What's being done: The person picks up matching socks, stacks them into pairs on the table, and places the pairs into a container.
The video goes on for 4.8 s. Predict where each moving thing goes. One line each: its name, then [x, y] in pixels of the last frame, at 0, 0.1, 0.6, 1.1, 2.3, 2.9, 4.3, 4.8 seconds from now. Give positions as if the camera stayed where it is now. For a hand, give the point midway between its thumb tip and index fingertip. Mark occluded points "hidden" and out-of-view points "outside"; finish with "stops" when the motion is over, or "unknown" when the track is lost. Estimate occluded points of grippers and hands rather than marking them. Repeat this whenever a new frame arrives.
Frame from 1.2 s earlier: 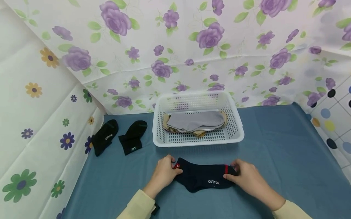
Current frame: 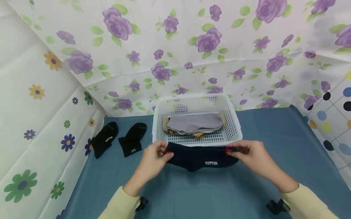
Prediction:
navy sock pair with red accents: [200, 158] [200, 151] [196, 118] [195, 117] [194, 121] stops
left hand: [170, 150] [169, 145] [167, 116] [171, 113] [174, 120] [173, 126] [166, 138] [168, 157]
right hand: [225, 150] [225, 141] [218, 110] [214, 111] [209, 119] [210, 122] [229, 139] [231, 155]

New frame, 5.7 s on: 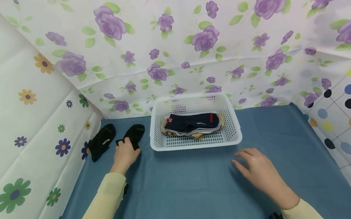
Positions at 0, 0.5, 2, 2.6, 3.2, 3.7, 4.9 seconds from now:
black cotton sock: [132, 136] [135, 143] [205, 170] [199, 159] [199, 165] [203, 172] [201, 172]
left hand: [133, 142] [133, 149] [197, 158] [178, 143] [175, 151] [175, 166] [184, 168]
right hand: [230, 158] [229, 160] [204, 165] [215, 156] [218, 159] [220, 163] [215, 169]

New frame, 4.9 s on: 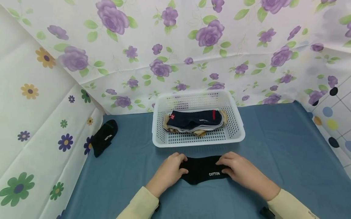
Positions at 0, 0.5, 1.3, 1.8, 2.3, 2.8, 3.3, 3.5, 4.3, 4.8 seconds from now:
black cotton sock: [203, 169] [202, 169] [203, 169] [205, 176] stops
black cotton sock: [104, 137] [104, 137] [104, 137] [104, 137] [109, 127] [111, 132] [123, 153] [126, 155] [168, 148] [198, 152]
left hand: [185, 165] [184, 164] [172, 162] [119, 133] [115, 128] [112, 135] [120, 138] [122, 133] [176, 139] [202, 147]
right hand: [217, 167] [219, 165] [221, 166] [221, 165] [225, 158] [226, 159] [225, 159] [225, 159] [217, 157] [213, 149]

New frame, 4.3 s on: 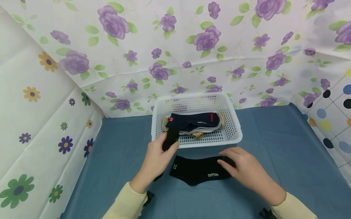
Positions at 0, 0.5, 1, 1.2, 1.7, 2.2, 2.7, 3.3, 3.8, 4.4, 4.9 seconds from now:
black cotton sock: [168, 145] [196, 150] [206, 159] [206, 159] [198, 160] [198, 161] [199, 159] [200, 165] [201, 163] [203, 166] [201, 169]
left hand: [175, 140] [200, 147] [208, 157] [205, 160] [195, 160] [194, 163] [190, 162] [187, 169] [180, 164] [173, 158] [173, 165]
right hand: [215, 158] [211, 149] [204, 153] [208, 154] [225, 153] [228, 157] [216, 161] [225, 155] [226, 155] [231, 158] [225, 163]

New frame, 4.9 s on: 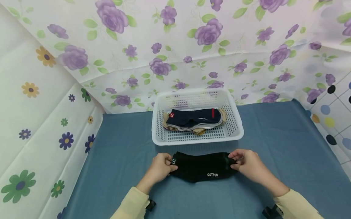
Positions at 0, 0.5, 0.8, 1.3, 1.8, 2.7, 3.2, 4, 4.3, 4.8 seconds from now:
black cotton sock: [202, 167] [202, 165] [202, 165] [202, 166] [202, 166] [202, 165] [202, 166] [203, 168] [203, 164] [203, 155]
left hand: [174, 162] [175, 159] [174, 156] [179, 162] [179, 162] [176, 156] [177, 158] [176, 160] [176, 158] [171, 151]
right hand: [226, 160] [227, 156] [226, 153] [215, 163] [218, 163] [219, 158] [221, 156] [224, 163] [225, 162] [225, 149]

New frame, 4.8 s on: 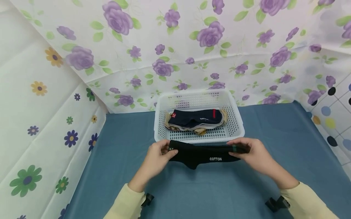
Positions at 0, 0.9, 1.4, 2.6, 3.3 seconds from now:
black cotton sock: [204, 154] [198, 111] [197, 113] [196, 117] [195, 117]
left hand: [173, 150] [171, 106] [173, 107] [172, 112] [173, 115]
right hand: [226, 148] [217, 107] [214, 108] [215, 113] [215, 114]

